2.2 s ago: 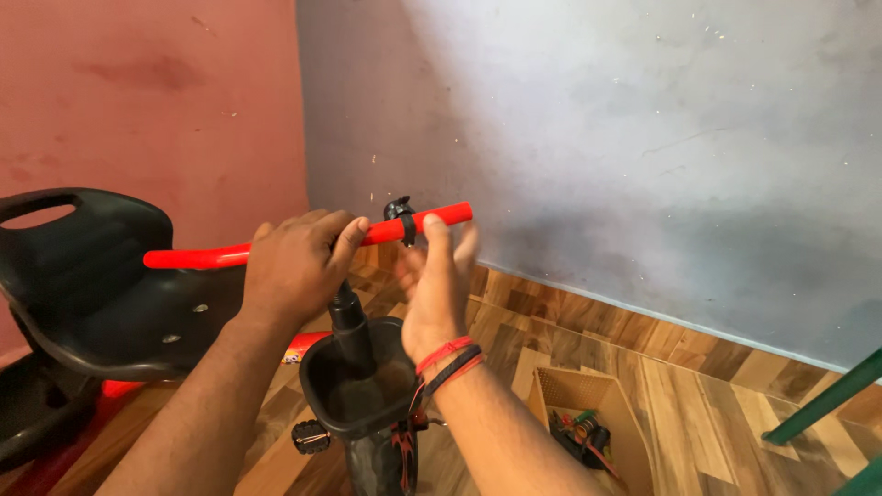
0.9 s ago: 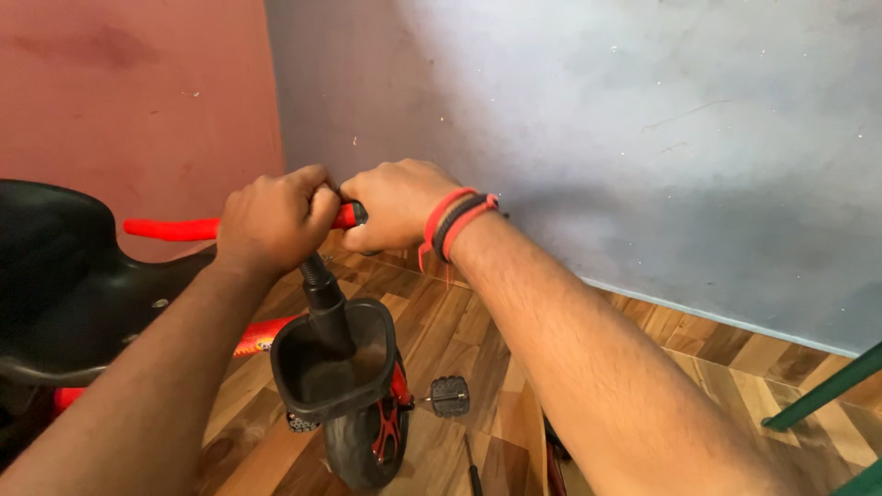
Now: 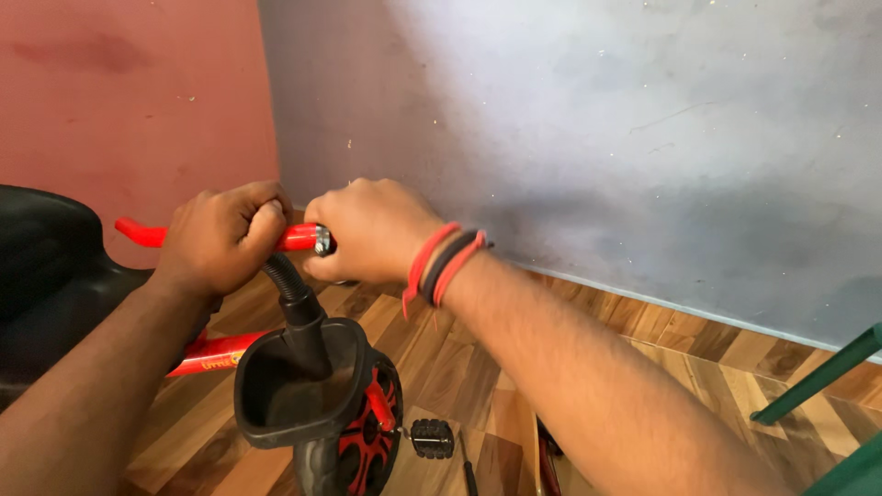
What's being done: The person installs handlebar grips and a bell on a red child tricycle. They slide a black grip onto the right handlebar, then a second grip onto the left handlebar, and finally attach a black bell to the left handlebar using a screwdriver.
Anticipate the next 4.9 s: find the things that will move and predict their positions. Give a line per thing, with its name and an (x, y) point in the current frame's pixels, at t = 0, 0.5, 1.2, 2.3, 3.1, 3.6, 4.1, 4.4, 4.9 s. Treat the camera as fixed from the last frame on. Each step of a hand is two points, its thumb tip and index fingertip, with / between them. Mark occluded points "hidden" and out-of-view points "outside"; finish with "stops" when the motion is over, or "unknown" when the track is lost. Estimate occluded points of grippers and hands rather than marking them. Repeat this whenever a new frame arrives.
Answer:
black bicycle bell: (324, 242) (343, 280) (347, 270) (365, 272) (375, 265) (377, 270) (383, 265) (396, 265) (417, 289)
red and black child tricycle: (306, 335) (309, 334) (305, 331) (307, 328) (306, 330) (305, 329) (305, 330) (305, 330) (308, 317)
left hand: (272, 209)/(282, 217) (272, 211)/(281, 218) (269, 210)/(279, 219) (267, 207)/(278, 215) (269, 207)/(279, 216) (267, 205)/(275, 214) (267, 204)/(278, 213) (269, 203)/(277, 213) (296, 215)/(280, 190)
right hand: (318, 266)/(333, 245) (323, 259)/(352, 259) (308, 245)/(330, 256) (331, 240)/(318, 214) (340, 219)/(318, 219) (356, 226)/(334, 216) (354, 216)/(325, 213) (377, 218)/(342, 211) (419, 239)/(410, 202)

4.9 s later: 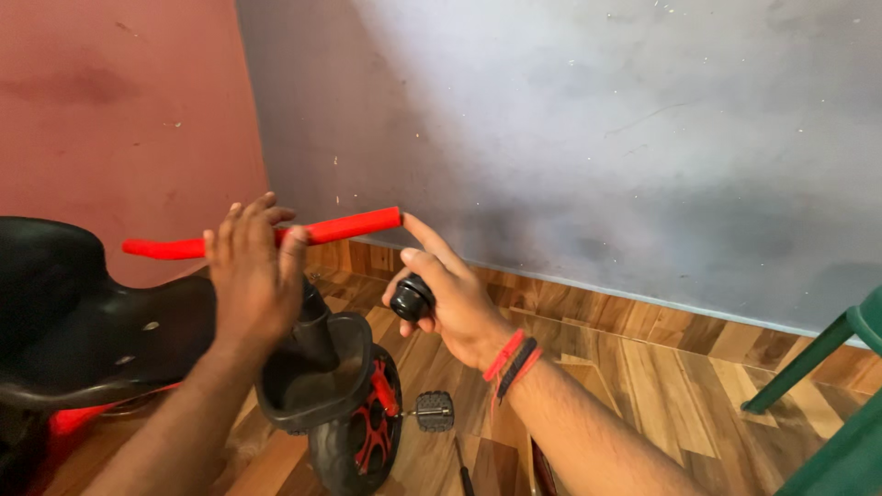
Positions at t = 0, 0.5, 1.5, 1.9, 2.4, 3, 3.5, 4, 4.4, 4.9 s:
black bicycle bell: (412, 298) (409, 371) (385, 487) (384, 482) (390, 474) (380, 489) outside outside outside outside
left hand: (300, 235)/(285, 213) (377, 362)/(373, 325) outside/(364, 465) outside/(360, 463) outside/(339, 476) outside/(381, 477) outside/(386, 478) outside/(390, 486) outside outside
right hand: (412, 251)/(403, 219) (416, 331)/(404, 306) (417, 485)/(397, 486) (414, 481)/(396, 484) (423, 477)/(403, 479) outside/(405, 469) outside/(412, 493) outside outside outside

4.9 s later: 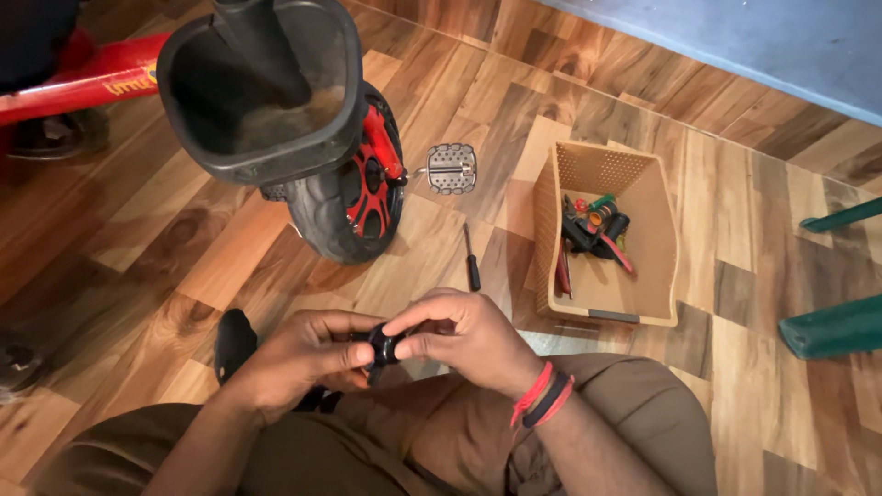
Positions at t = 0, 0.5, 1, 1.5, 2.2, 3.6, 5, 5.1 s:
black bicycle bell: (383, 344) (377, 326) (385, 343) (384, 341) (387, 322) (384, 308) (366, 288) (368, 288)
left hand: (370, 350)/(386, 334) (380, 349)/(376, 301) (368, 350)/(389, 325) (383, 363)/(389, 319) (393, 350)/(388, 299) (380, 327)/(386, 288) (345, 300)/(364, 268) (348, 300)/(366, 269)
right hand: (399, 349)/(389, 330) (406, 320)/(394, 310) (408, 337)/(397, 324) (409, 337)/(401, 325) (408, 305)/(413, 326) (413, 307)/(408, 293) (390, 316)/(368, 314) (391, 316)/(369, 313)

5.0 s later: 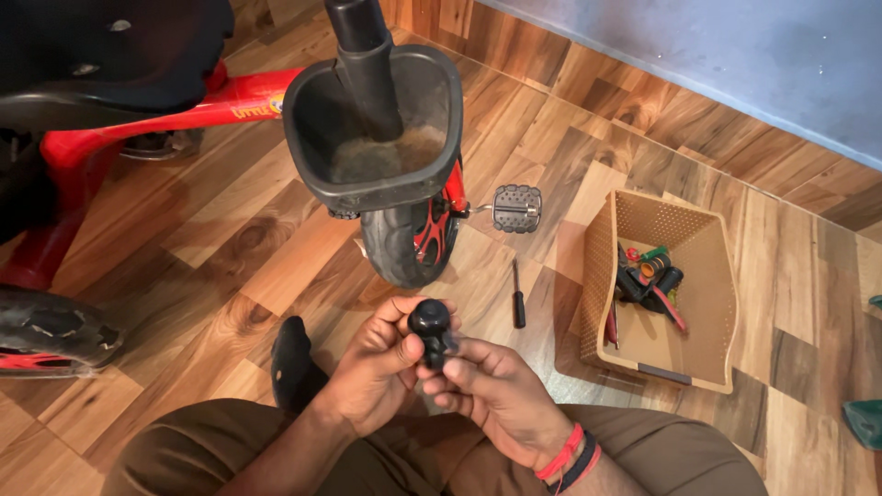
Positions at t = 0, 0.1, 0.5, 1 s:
left hand: (415, 338)/(431, 308) (418, 339)/(434, 309) (421, 343)/(441, 293) (417, 352)/(444, 291)

